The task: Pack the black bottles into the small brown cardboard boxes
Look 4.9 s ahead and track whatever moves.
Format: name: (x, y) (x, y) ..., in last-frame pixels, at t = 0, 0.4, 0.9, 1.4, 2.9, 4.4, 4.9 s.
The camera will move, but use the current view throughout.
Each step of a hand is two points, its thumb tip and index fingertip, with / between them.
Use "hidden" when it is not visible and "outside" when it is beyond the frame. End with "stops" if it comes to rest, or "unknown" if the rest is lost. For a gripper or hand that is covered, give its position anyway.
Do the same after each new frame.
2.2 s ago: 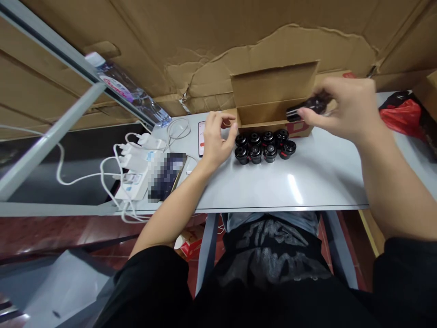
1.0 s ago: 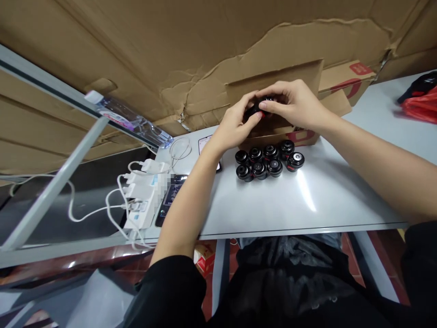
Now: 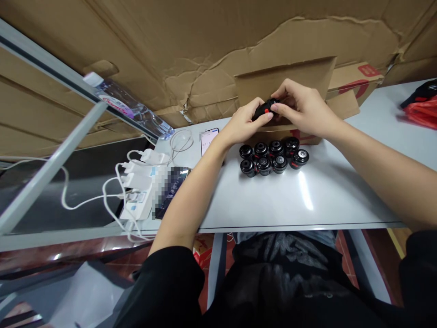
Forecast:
black bottle with red label: (265, 109) (265, 110) (261, 106) (262, 109) (264, 117) (257, 108) (257, 116)
left hand: (275, 112)/(264, 115) (275, 114)/(265, 118) (268, 106)/(260, 110) (268, 109)/(259, 115) (268, 127)/(264, 118) (263, 121)/(263, 104) (260, 128)/(263, 112)
right hand: (264, 107)/(272, 105) (265, 111)/(271, 106) (265, 116)/(265, 97) (264, 118)/(265, 103) (269, 128)/(267, 110) (269, 128)/(263, 111) (268, 130)/(262, 113)

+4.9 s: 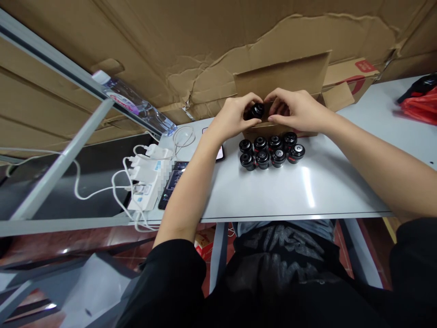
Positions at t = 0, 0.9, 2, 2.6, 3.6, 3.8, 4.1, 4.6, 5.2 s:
black bottle with red label: (255, 111) (252, 118) (252, 122) stops
black bottle with yellow base: (247, 161) (247, 161) (247, 162) (233, 164) (273, 93) (271, 93) (268, 100) (265, 104) (270, 100)
left hand: (259, 123)/(262, 107) (253, 123)/(253, 115) (250, 172)/(245, 158) (231, 161)/(233, 159) (269, 104)/(276, 88) (266, 105)/(274, 91) (262, 111)/(269, 100) (264, 116)/(269, 102) (264, 112)/(274, 97)
right hand: (266, 124)/(261, 109) (267, 122)/(266, 123) (265, 117)/(267, 120) (267, 118)/(266, 119) (270, 100)/(272, 95) (268, 101)/(270, 91) (267, 110)/(270, 97) (266, 113)/(259, 102) (271, 107)/(272, 94)

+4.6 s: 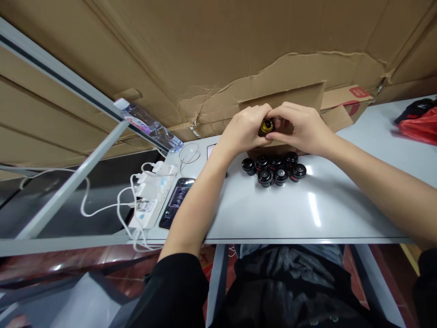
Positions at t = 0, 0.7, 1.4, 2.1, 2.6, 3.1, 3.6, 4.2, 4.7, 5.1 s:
black bottle with yellow base: (267, 126) (271, 122) (273, 117) (265, 118) (261, 125) (260, 134) (251, 137) (254, 145) stops
left hand: (266, 136)/(271, 123) (266, 133)/(275, 119) (267, 129)/(277, 113) (264, 131)/(269, 117) (261, 137)/(262, 126) (256, 146)/(259, 133) (247, 145)/(254, 138) (248, 145)/(255, 145) (243, 144)/(246, 152) (248, 140)/(252, 144)
right hand: (267, 134)/(262, 125) (272, 129)/(273, 118) (270, 130)/(271, 109) (266, 118)/(269, 111) (266, 131)/(268, 127) (267, 134)/(268, 129) (269, 138)/(270, 138) (272, 138)/(265, 143) (268, 144)/(271, 152) (261, 154)/(264, 154)

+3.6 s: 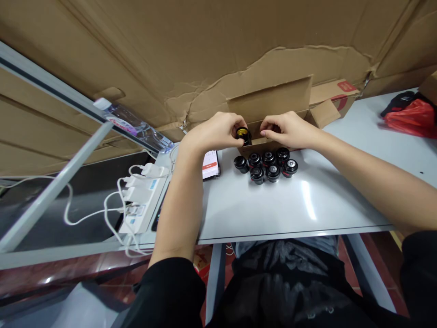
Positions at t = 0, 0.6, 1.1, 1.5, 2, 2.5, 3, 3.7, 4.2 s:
black bottle with yellow base: (242, 135) (246, 143) stops
black bottle with red label: (257, 174) (257, 174) (257, 174) (257, 174) (246, 180) (254, 169) (273, 124) stops
left hand: (238, 143)/(246, 136) (240, 143)/(247, 143) (234, 142)/(238, 150) (240, 138)/(244, 142) (235, 134)/(241, 137) (240, 128)/(250, 129) (243, 131)/(250, 136) (248, 131)/(251, 139) (247, 134)/(251, 136)
right hand: (261, 135)/(262, 136) (264, 135)/(257, 140) (259, 141)/(264, 149) (252, 152)/(256, 151) (247, 180)/(245, 185) (253, 172)/(241, 169) (267, 133)/(266, 124) (263, 122)/(263, 119) (262, 130)/(262, 122)

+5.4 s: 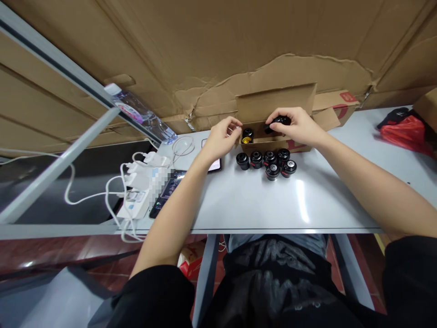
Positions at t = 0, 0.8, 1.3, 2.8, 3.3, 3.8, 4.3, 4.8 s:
black bottle with red label: (278, 124) (277, 126) (274, 128) (271, 128) (270, 129) (264, 134) (261, 137) (261, 140)
left hand: (239, 130)/(242, 128) (240, 138)/(246, 134) (242, 142)/(248, 141) (242, 144)/(246, 137) (242, 145)/(246, 137) (242, 146)/(247, 138) (241, 145)/(246, 138) (245, 168)/(241, 160)
right hand: (267, 129)/(267, 127) (266, 131)/(267, 129) (265, 139)/(266, 129) (265, 137)/(267, 125) (263, 139)/(265, 126) (260, 138)/(256, 136) (264, 136)/(257, 137) (263, 130)/(258, 130)

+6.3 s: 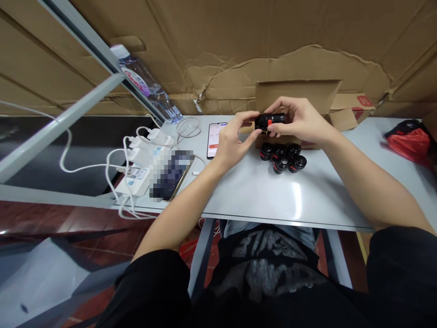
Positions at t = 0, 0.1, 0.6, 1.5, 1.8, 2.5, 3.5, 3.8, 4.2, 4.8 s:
black bottle with red label: (270, 121) (273, 115) (278, 110) (285, 105) (285, 104) (280, 107) (282, 107) (283, 107) hidden hidden
left hand: (260, 126)/(261, 113) (257, 124)/(258, 112) (257, 128)/(256, 125) stops
right hand: (260, 130)/(263, 117) (262, 127)/(268, 112) (268, 110)/(277, 105) (276, 100)/(273, 96) (271, 111)/(272, 98) (274, 123)/(276, 99) unknown

